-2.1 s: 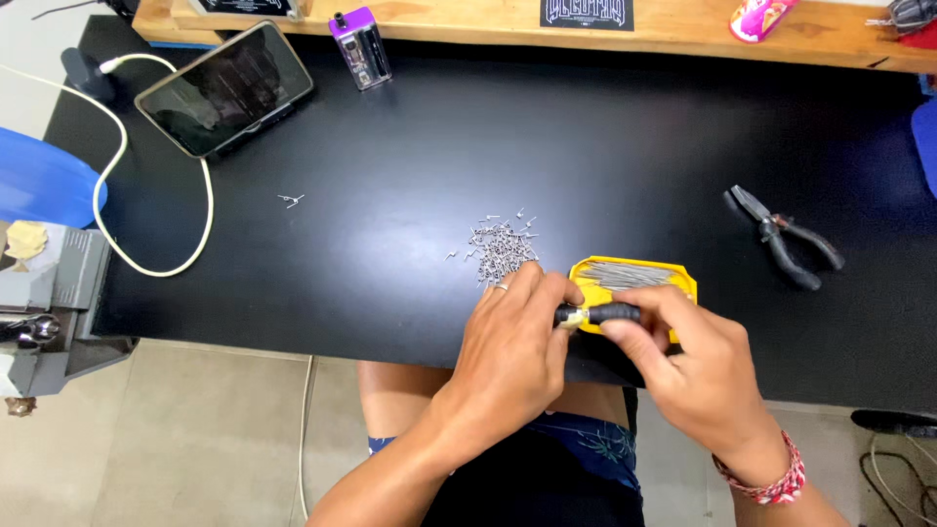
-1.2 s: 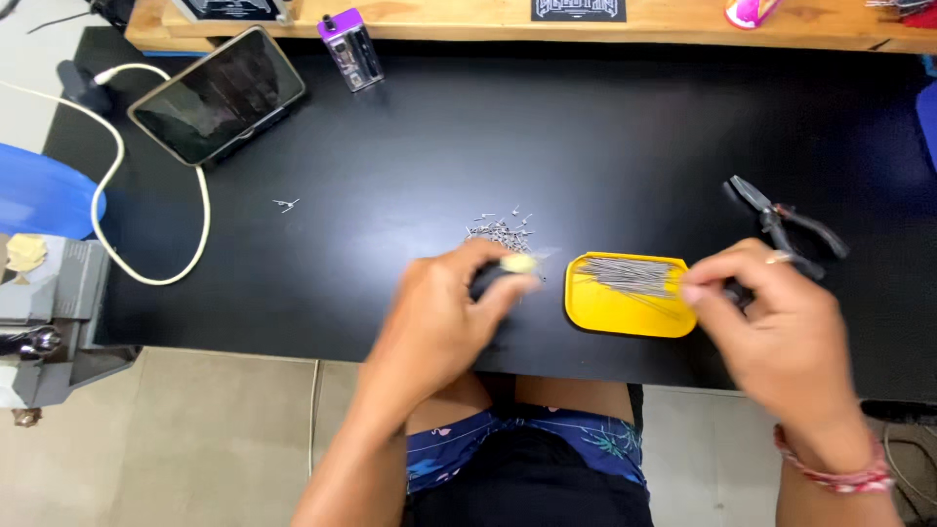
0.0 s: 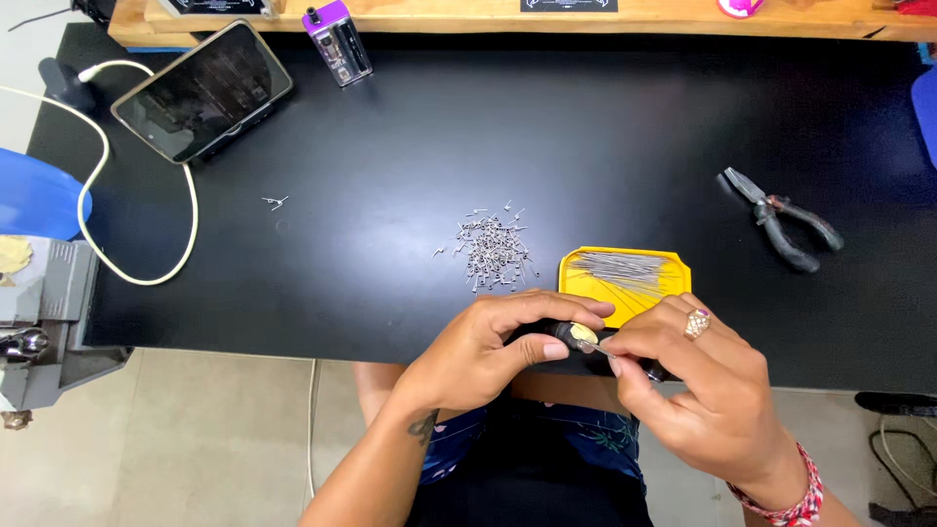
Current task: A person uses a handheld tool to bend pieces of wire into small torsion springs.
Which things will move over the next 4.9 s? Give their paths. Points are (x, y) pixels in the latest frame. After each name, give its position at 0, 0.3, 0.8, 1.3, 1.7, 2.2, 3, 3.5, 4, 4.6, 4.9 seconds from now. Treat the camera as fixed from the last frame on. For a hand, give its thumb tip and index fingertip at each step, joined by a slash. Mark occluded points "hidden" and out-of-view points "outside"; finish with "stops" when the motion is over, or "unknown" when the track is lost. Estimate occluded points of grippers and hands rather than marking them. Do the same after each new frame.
black-handled mandrel tool with pale yellow tip: (565, 335) (561, 330) (539, 318) (558, 324) (563, 327) (569, 320) (572, 310) (535, 288) (493, 280) (537, 305) (580, 339)
black cylindrical winding tool: (654, 367) (654, 367) (620, 325) (613, 319) (619, 322) (615, 314) (616, 308) (741, 276) (674, 305) (686, 313) (672, 370)
thin steel wire piece: (603, 350) (593, 342) (576, 325) (589, 330) (590, 342) (586, 324) (587, 308) hidden hidden hidden hidden
thin steel wire piece: hidden hidden hidden hidden hidden hidden hidden hidden hidden (622, 290) (615, 354)
left hand: (568, 343)/(600, 321) (566, 344)/(594, 321) (552, 331)/(571, 311) (571, 335)/(583, 316) (565, 339)/(576, 316) (558, 328)/(584, 303) (563, 313)/(594, 292) (560, 301)/(555, 275) (516, 288)/(509, 272) (561, 325)/(562, 283) (583, 352)/(611, 325)
right hand: (617, 346)/(612, 354) (611, 345)/(606, 348) (601, 345)/(602, 320) (622, 331)/(603, 327) (623, 344)/(619, 310) (615, 329)/(619, 310) (603, 332)/(614, 288) (700, 293)/(721, 267) (657, 289)/(655, 289) (645, 298)/(651, 309) (630, 352)/(637, 363)

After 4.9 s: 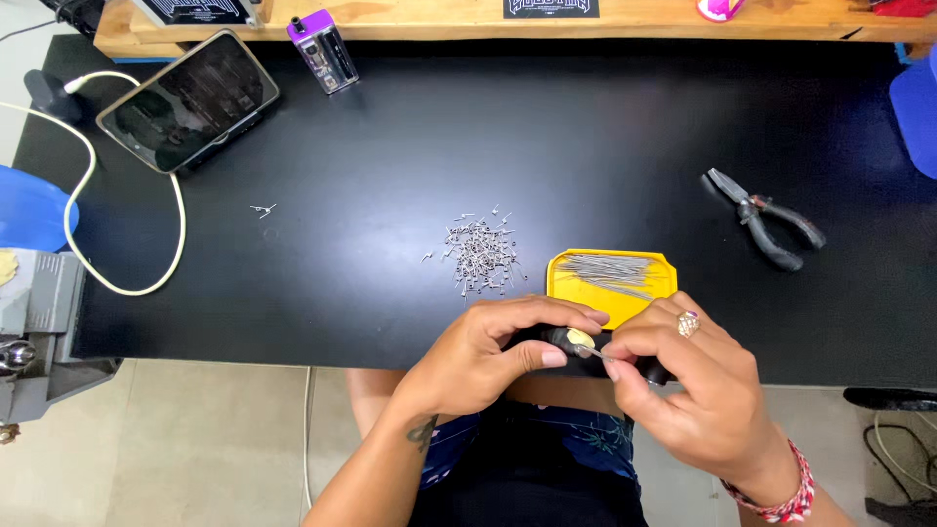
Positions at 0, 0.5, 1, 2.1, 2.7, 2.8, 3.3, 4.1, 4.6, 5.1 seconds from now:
black-handled mandrel tool with pale yellow tip: (564, 340) (563, 341) (532, 329) (554, 339) (559, 323) (569, 335) (572, 328) (508, 286) (485, 297) (555, 349)
black cylindrical winding tool: (654, 369) (651, 374) (614, 334) (610, 336) (604, 320) (612, 330) (613, 324) (717, 288) (660, 301) (643, 378)
thin steel wire piece: (599, 354) (595, 354) (575, 335) (584, 358) (576, 316) (587, 342) (589, 330) hidden hidden hidden
left hand: (567, 353)/(594, 325) (567, 356)/(594, 330) (552, 338)/(570, 318) (553, 351)/(567, 326) (548, 333)/(572, 313) (554, 338)/(579, 315) (563, 325)/(601, 306) (529, 302)/(516, 280) (514, 316)/(505, 273) (556, 360)/(587, 336)
right hand: (613, 352)/(620, 362) (603, 357)/(605, 357) (596, 347)/(596, 328) (612, 362)/(614, 325) (611, 330)/(622, 338) (630, 306)/(632, 377) (622, 315)/(614, 312) (676, 289)/(676, 284) (641, 291)/(640, 295) (608, 362)/(609, 372)

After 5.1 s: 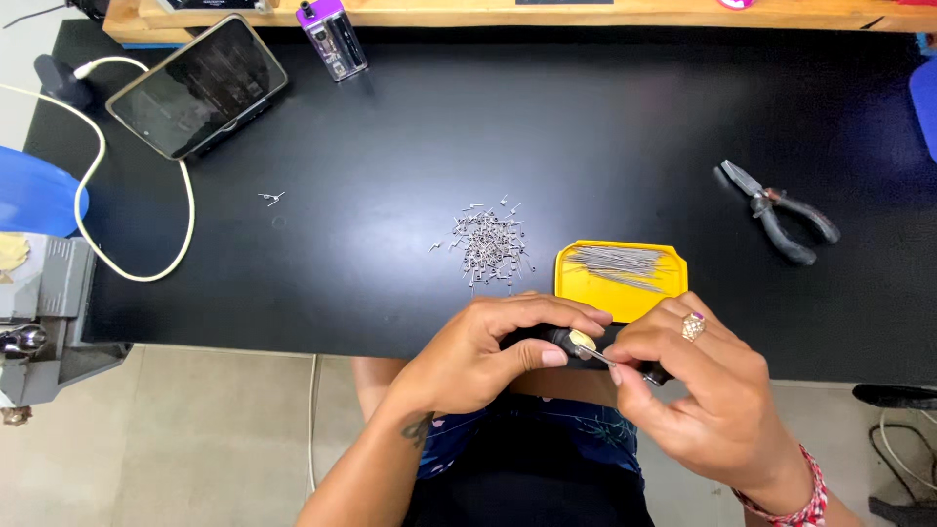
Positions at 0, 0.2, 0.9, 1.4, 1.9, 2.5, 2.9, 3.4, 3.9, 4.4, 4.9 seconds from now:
black-handled mandrel tool with pale yellow tip: (565, 341) (562, 341) (544, 326) (557, 328) (560, 329) (572, 326) (570, 317) (566, 312) (454, 260) (513, 287) (561, 326)
black cylindrical winding tool: (654, 372) (649, 374) (624, 357) (615, 324) (614, 322) (614, 321) (611, 314) (617, 312) (679, 300) (672, 296) (653, 363)
thin steel wire piece: (597, 356) (595, 353) (575, 334) (590, 331) (585, 326) (587, 334) (589, 316) (595, 313) hidden hidden hidden
thin steel wire piece: hidden hidden hidden hidden hidden hidden hidden hidden hidden (616, 282) (594, 340)
left hand: (566, 352)/(598, 329) (565, 351)/(596, 328) (556, 335)/(576, 316) (568, 339)/(581, 319) (558, 341)/(570, 317) (555, 331)/(582, 307) (559, 325)/(581, 300) (565, 324)/(570, 296) (480, 269)/(449, 269) (536, 307)/(532, 270) (562, 339)/(595, 311)
right hand: (619, 355)/(619, 365) (611, 353)/(606, 359) (591, 342)/(590, 333) (620, 342)/(609, 328) (620, 333)/(613, 316) (631, 304)/(636, 367) (617, 314)/(615, 306) (622, 311)/(622, 313) (656, 290)/(651, 289) (645, 290)/(644, 293) (616, 341)/(614, 347)

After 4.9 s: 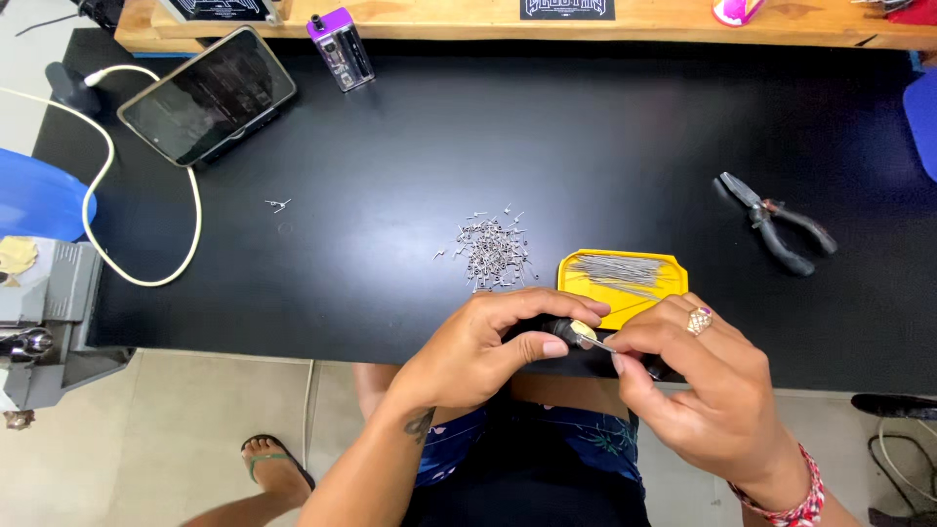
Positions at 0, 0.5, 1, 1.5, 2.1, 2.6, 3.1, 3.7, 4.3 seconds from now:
black-handled mandrel tool with pale yellow tip: (565, 331) (549, 326) (545, 317) (560, 324) (569, 313) (566, 304) (573, 306) (464, 273) (511, 297)
black cylindrical winding tool: (656, 367) (633, 363) (626, 310) (614, 322) (611, 310) (613, 300) (617, 307) (668, 305) hidden
thin steel wire piece: (597, 344) (585, 333) (570, 322) (586, 343) (584, 325) (585, 302) (595, 308) hidden hidden
left hand: (566, 343)/(599, 316) (571, 344)/(583, 307) (550, 330)/(566, 309) (557, 336)/(574, 315) (553, 323)/(581, 301) (551, 312)/(585, 292) (559, 319)/(578, 292) (486, 285)/(453, 280) (538, 301)/(537, 285)
right hand: (619, 346)/(618, 351) (597, 342)/(586, 336) (622, 328)/(618, 302) (613, 347)/(615, 312) (615, 326)/(618, 305) (619, 314)/(622, 310) (618, 311)/(616, 309) (636, 313)/(646, 298) (639, 290)/(640, 289)

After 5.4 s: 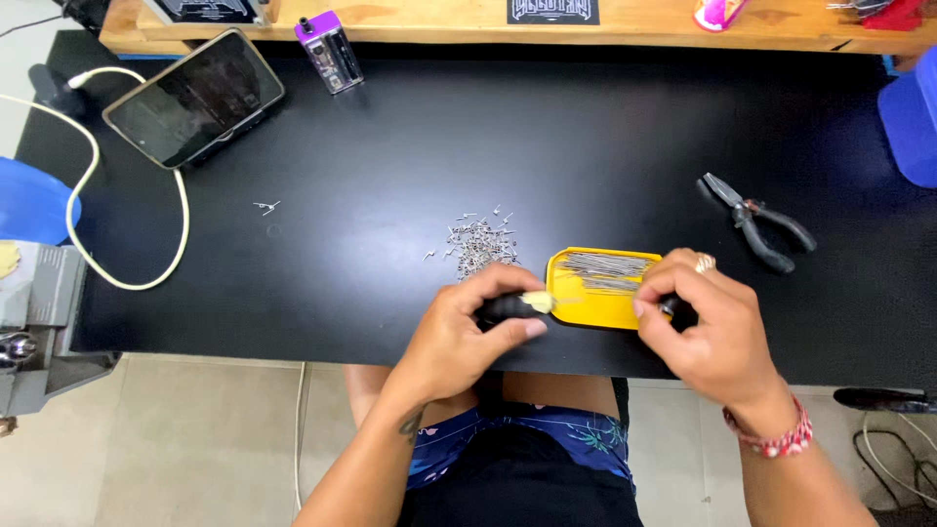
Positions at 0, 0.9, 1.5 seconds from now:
black-handled mandrel tool with pale yellow tip: (517, 305) (547, 333) (525, 321)
black cylindrical winding tool: (672, 306) (638, 370) (603, 330)
thin steel wire piece: (612, 294) (577, 340) (564, 331)
left hand: (539, 326)/(540, 293) (554, 348)/(578, 321) (540, 333)/(555, 311)
right hand: (642, 300)/(649, 309) (599, 348)/(588, 351) (590, 349)/(590, 326)

